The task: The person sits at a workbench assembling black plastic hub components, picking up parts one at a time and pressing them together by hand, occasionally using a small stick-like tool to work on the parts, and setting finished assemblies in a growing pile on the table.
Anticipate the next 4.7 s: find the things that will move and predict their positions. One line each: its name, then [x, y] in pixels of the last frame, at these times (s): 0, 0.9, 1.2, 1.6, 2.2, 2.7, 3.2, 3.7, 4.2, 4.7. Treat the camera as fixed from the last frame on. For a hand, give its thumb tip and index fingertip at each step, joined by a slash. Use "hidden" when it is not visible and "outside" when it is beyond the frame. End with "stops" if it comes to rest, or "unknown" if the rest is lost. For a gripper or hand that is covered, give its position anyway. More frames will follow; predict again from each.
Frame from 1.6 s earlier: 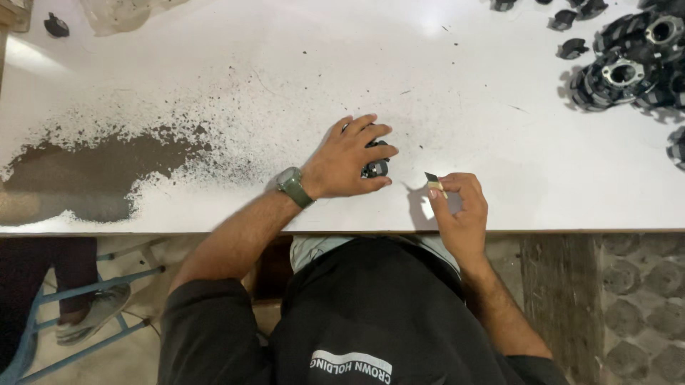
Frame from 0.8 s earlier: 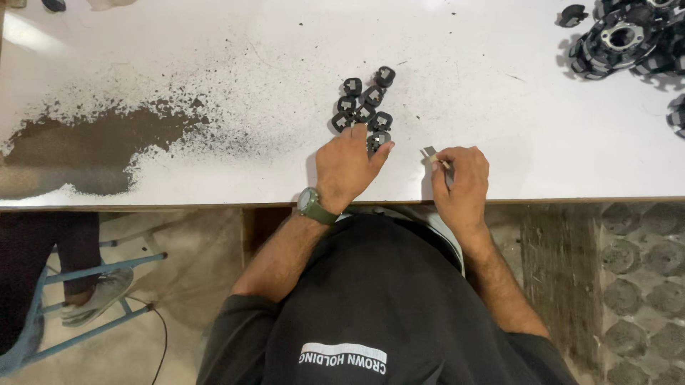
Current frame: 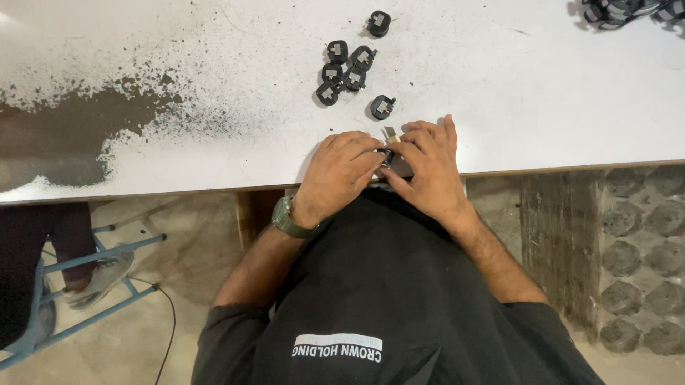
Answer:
small blade tool with taped handle: [392, 137] [407, 159] [395, 177] [396, 181] [395, 181] [396, 162] [397, 143] [395, 146] [390, 144] [392, 188]
left hand: [373, 169]/[380, 158] [375, 180]/[369, 164] [370, 167]/[368, 158] [369, 167]/[370, 163] [368, 167]/[368, 161] [367, 167]/[366, 163] [365, 165]/[359, 138] [359, 164]/[358, 158] [360, 163]/[359, 157] [366, 168]/[361, 164]
right hand: [385, 174]/[390, 147] [403, 169]/[409, 159] [389, 175]/[393, 167] [388, 176]/[390, 169] [388, 175]/[390, 172] [384, 176]/[384, 177] [387, 172]/[390, 153] [379, 173]/[386, 155] [379, 177]/[385, 156] [384, 184]/[387, 175]

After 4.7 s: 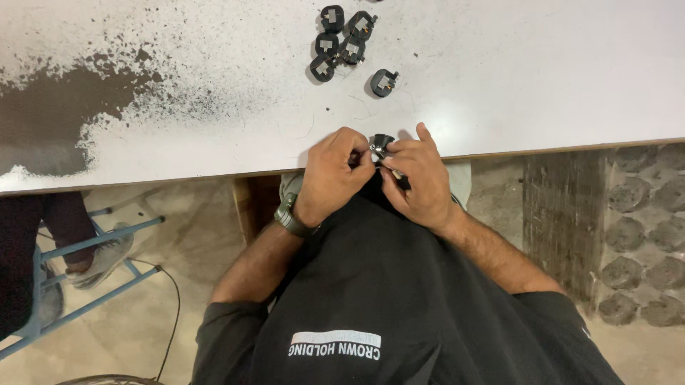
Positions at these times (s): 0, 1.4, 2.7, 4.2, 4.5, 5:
small blade tool with taped handle: [395, 173] [407, 115] [376, 113] [389, 153] [387, 172] [384, 172]
black plastic hub with metal clamp: [381, 144] [491, 66] stops
black plastic hub with metal clamp: [382, 82] [379, 131] [362, 139] [365, 145] stops
left hand: [367, 152]/[361, 148] [387, 146]/[375, 120] [358, 157]/[358, 154] [358, 159]/[353, 151] [354, 159]/[353, 153] [359, 158]/[358, 155]
right hand: [386, 168]/[389, 160] [390, 156]/[398, 125] [367, 155]/[369, 128] [390, 169]/[388, 160] [378, 170]/[378, 161] [374, 169]/[376, 162]

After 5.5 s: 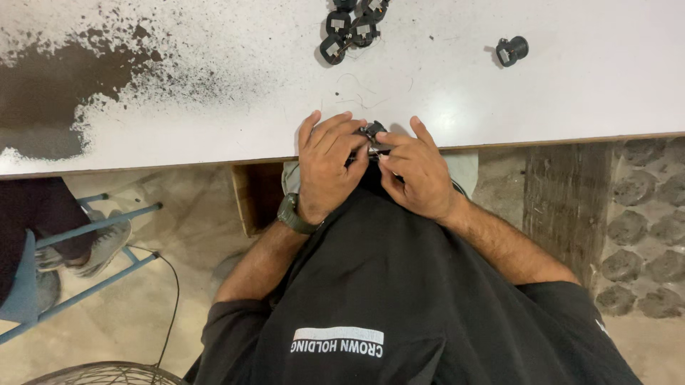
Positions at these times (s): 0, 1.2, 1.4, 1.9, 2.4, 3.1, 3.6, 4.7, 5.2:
small blade tool with taped handle: [383, 154] [391, 116] [392, 116] [393, 118] [394, 166] [437, 102] [402, 108] [406, 147] [402, 164]
black plastic hub with metal clamp: [375, 132] [379, 137] [383, 136] [388, 141] [377, 143] [473, 42] stops
black plastic hub with metal clamp: [333, 49] [333, 49] [333, 49] [333, 49] [333, 49] [333, 49] [376, 120] [385, 135] [383, 133]
left hand: [364, 145]/[362, 142] [356, 146]/[355, 138] [356, 146]/[357, 140] [360, 142]/[358, 137] [362, 149]/[358, 146] [331, 78]/[319, 30] [386, 132]/[368, 109] [374, 150]/[372, 142] [369, 147]/[370, 145]
right hand: [384, 161]/[387, 161] [377, 149]/[384, 127] [376, 149]/[385, 127] [379, 153]/[386, 129] [385, 162]/[387, 156] [439, 117]/[437, 108] [387, 145]/[393, 116] [402, 157]/[403, 151] [393, 156]/[393, 151]

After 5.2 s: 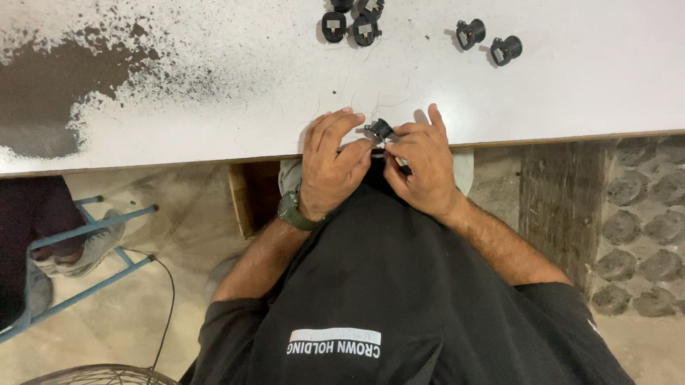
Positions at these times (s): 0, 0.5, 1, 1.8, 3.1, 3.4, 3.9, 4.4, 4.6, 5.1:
small blade tool with taped handle: [399, 161] [398, 162] [397, 141] [395, 104] [397, 145] [396, 164] [402, 165] [437, 108] [429, 107] [403, 106]
black plastic hub with metal clamp: [380, 130] [380, 131] [376, 132] [375, 121] [382, 135] [382, 136] [386, 135] [463, 49] stops
black plastic hub with metal clamp: [365, 30] [365, 30] [365, 30] [365, 30] [365, 30] [365, 30] [365, 30] [363, 21] [377, 60] [391, 129]
black plastic hub with metal clamp: [334, 27] [334, 27] [334, 27] [334, 27] [334, 27] [334, 27] [334, 27] outside stops
black plastic hub with metal clamp: [341, 3] [341, 3] [341, 3] [341, 3] [341, 3] [341, 3] [341, 3] outside outside hidden
left hand: [366, 145]/[367, 142] [366, 145]/[366, 138] [365, 145]/[366, 142] [364, 128]/[364, 121] [363, 141]/[359, 140] [366, 145]/[363, 143] [373, 146]/[370, 141] [356, 45]/[378, 5] [373, 67]/[379, 38] [378, 141]/[380, 113]
right hand: [390, 154]/[390, 149] [388, 154]/[391, 151] [386, 153]/[384, 154] [379, 142]/[391, 119] [392, 154]/[392, 148] [386, 154]/[387, 150] [393, 150]/[393, 146] [439, 119]/[441, 109] [429, 124]/[423, 113] [393, 145]/[393, 117]

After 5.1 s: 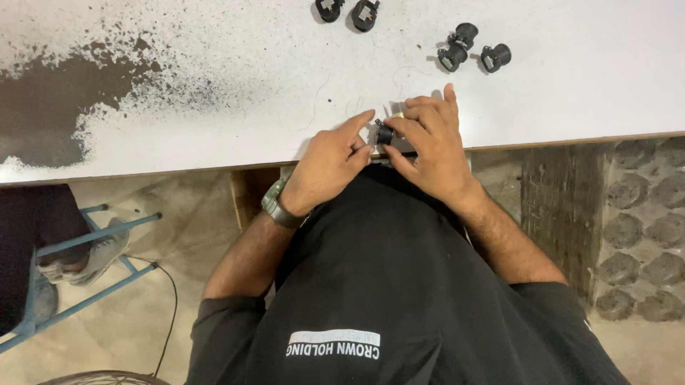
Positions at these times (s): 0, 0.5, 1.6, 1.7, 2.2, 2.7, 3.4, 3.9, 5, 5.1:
small blade tool with taped handle: [396, 112] [398, 107] [396, 167] [396, 166] [393, 166] [390, 167] [399, 145] [406, 128] [390, 119] [389, 119]
black plastic hub with metal clamp: [383, 135] [383, 138] [376, 140] [375, 140] [374, 138] [374, 139] [369, 139] [375, 131] [380, 138] [379, 139]
left hand: [372, 147]/[374, 120] [369, 152]/[368, 137] [362, 154]/[365, 143] [361, 154]/[364, 144] [361, 154]/[363, 144] [365, 149]/[364, 146] [360, 152]/[361, 146] [353, 147]/[361, 109] [368, 148]/[368, 140] [367, 138]/[366, 131]
right hand: [388, 150]/[386, 123] [391, 154]/[386, 118] [387, 162]/[391, 152] [386, 162]/[389, 153] [384, 160]/[384, 152] [382, 161]/[383, 155] [379, 157]/[377, 159] [398, 150]/[396, 137] [377, 154]/[385, 133] [377, 155]/[384, 133]

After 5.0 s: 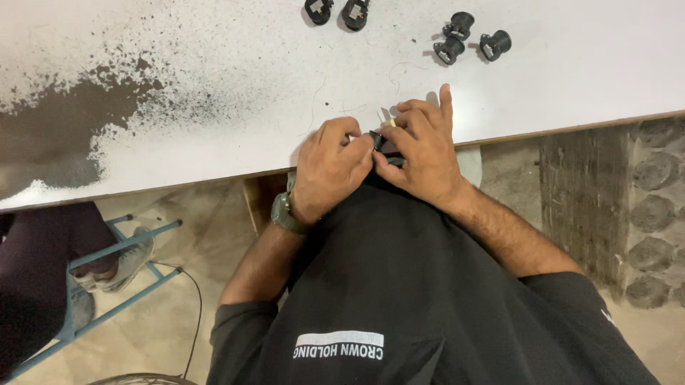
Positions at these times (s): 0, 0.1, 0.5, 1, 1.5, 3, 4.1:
small blade tool with taped handle: [389, 119] [387, 118] [391, 116] [392, 169] [394, 170] [397, 110] [395, 155]
black plastic hub with metal clamp: [377, 140] [376, 141] [372, 138] [373, 144] [373, 147] [433, 31] [433, 31]
black plastic hub with metal clamp: [354, 14] [354, 14] [354, 14] [354, 14] [354, 14] [379, 130] [376, 128]
left hand: [366, 150]/[365, 142] [365, 140]/[363, 134] [355, 150]/[353, 145] [360, 158]/[355, 154] [360, 157]/[354, 156] [370, 139]/[367, 132] [364, 145]/[365, 142]
right hand: [377, 155]/[384, 132] [377, 155]/[382, 133] [382, 153]/[384, 131] [385, 165]/[382, 157] [386, 163]/[383, 159] [379, 145]/[387, 121] [388, 150]/[385, 139]

